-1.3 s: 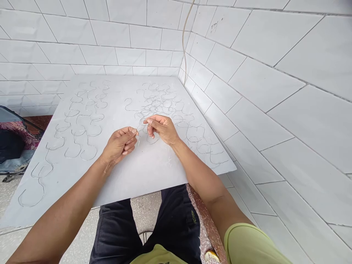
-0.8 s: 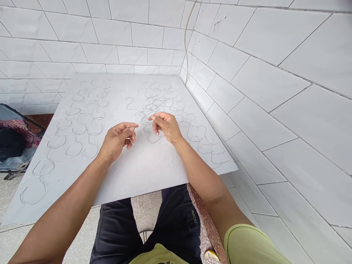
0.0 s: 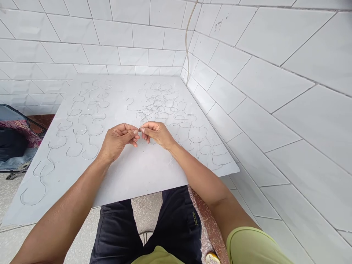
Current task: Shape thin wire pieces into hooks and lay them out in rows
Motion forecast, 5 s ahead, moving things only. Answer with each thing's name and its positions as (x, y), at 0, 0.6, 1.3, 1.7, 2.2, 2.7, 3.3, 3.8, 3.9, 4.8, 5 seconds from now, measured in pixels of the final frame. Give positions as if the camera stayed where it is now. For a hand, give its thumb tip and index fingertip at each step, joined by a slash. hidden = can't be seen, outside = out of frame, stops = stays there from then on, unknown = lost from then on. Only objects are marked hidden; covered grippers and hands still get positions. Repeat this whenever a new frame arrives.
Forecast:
thin wire hook with a wide loop: (140, 133) (139, 135) (138, 134) (139, 135) (134, 137) (132, 145) (132, 149) (132, 151) (133, 151) (132, 143) (134, 143)
left hand: (139, 131)/(138, 132) (134, 126)/(136, 126) (134, 129)/(132, 133) (137, 131)/(137, 132) (130, 124)/(134, 130) (130, 126)/(132, 132) (135, 131)/(136, 133) (138, 132)/(139, 136) (138, 132)/(139, 137) (129, 121)/(136, 127) (134, 126)/(138, 130)
right hand: (140, 129)/(140, 133) (142, 130)/(142, 134) (144, 128)/(142, 132) (141, 130)/(140, 133) (139, 135)/(139, 139) (137, 141)/(137, 146) (141, 129)/(141, 128) (141, 133)/(139, 133) (140, 133)/(139, 134) (142, 129)/(142, 130) (142, 128)/(142, 130)

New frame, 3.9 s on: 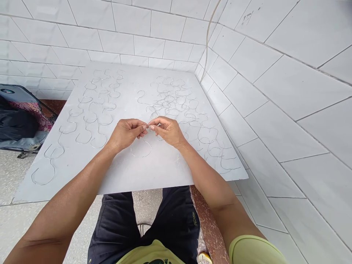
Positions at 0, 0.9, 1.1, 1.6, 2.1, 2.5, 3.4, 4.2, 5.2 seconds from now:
thin wire hook with a wide loop: (141, 144) (142, 136) (143, 136) (136, 135) (72, 163) (68, 166) stops
left hand: (149, 126)/(149, 130) (142, 113)/(147, 120) (146, 119)/(148, 123) (134, 118)/(134, 120) (80, 144)/(79, 146) (75, 145)/(76, 143) (147, 127)/(147, 127) (149, 131)/(150, 132) (151, 130)/(152, 131)
right hand: (150, 127)/(149, 127) (153, 122)/(152, 124) (153, 122)/(153, 124) (155, 120)/(154, 124) (154, 122)/(154, 129) (155, 122)/(154, 129) (174, 105)/(170, 114) (162, 115)/(160, 123) (166, 113)/(164, 122)

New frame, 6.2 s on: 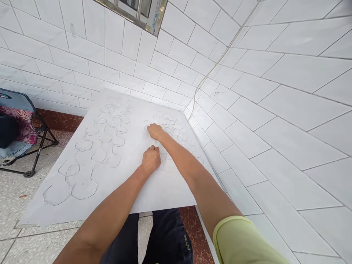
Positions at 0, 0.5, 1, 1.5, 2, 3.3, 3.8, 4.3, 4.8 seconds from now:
thin S-shaped wire hook: (147, 127) (150, 123) (153, 137) (150, 129) (155, 141) (152, 144) (156, 142) (158, 140) (158, 138)
left hand: (157, 155)/(158, 155) (157, 147)/(158, 147) (154, 135)/(156, 129) (154, 136)/(154, 137) (158, 139)/(158, 139) (153, 142)/(153, 143) (159, 138)/(158, 141) (164, 142)/(163, 145) (159, 134)/(158, 138)
right hand: (153, 135)/(149, 133) (158, 128)/(156, 129) (157, 140)/(158, 143) (165, 143)/(160, 140) (170, 136)/(162, 140) (162, 142)/(159, 147) (170, 138)/(162, 141) (168, 138)/(163, 138) (171, 138)/(167, 138)

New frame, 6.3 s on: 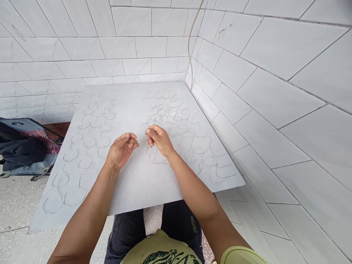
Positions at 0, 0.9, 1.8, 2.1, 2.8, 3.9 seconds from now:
left hand: (131, 134)/(135, 138) (130, 135)/(132, 139) (140, 143)/(139, 147) (139, 144)/(136, 148) (136, 143)/(133, 147) (140, 143)/(137, 148)
right hand: (146, 129)/(148, 135) (142, 136)/(146, 144) (144, 138)/(142, 138) (147, 139)/(139, 140) (149, 138)/(143, 139) (147, 135)/(153, 142)

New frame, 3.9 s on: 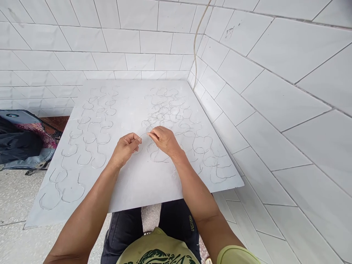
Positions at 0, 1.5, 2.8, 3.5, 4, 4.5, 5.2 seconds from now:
thin S-shaped wire hook: (145, 136) (143, 134) (148, 130) (141, 130) (137, 130) (135, 138) (137, 133)
left hand: (143, 140)/(139, 145) (141, 138)/(138, 143) (142, 135)/(146, 138) (135, 131)/(139, 134) (131, 129)/(136, 129) stops
right hand: (150, 133)/(155, 140) (150, 131)/(148, 128) (155, 130)/(150, 132) (144, 133)/(144, 137) (142, 138)/(142, 142) (139, 143)/(140, 147) (143, 142)/(142, 145)

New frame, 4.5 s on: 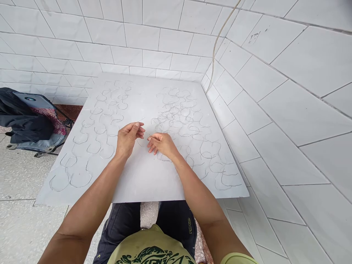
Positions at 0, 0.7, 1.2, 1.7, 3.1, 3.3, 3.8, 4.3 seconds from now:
thin S-shaped wire hook: (145, 133) (147, 129) (150, 130) (149, 131) (152, 126) (152, 120) (138, 92) (137, 91)
left hand: (140, 123)/(144, 125) (142, 124)/(147, 125) (144, 124)/(147, 126) (145, 130)/(148, 131) (137, 130)/(143, 133) (138, 134)/(144, 138) (148, 139)/(149, 146) (149, 141)/(150, 146)
right hand: (148, 138)/(148, 143) (152, 138)/(150, 141) (154, 135)/(152, 136) (153, 130)/(151, 133) (158, 129)/(156, 133) (157, 119)/(155, 125) (142, 94)/(142, 96) (139, 88)/(140, 88)

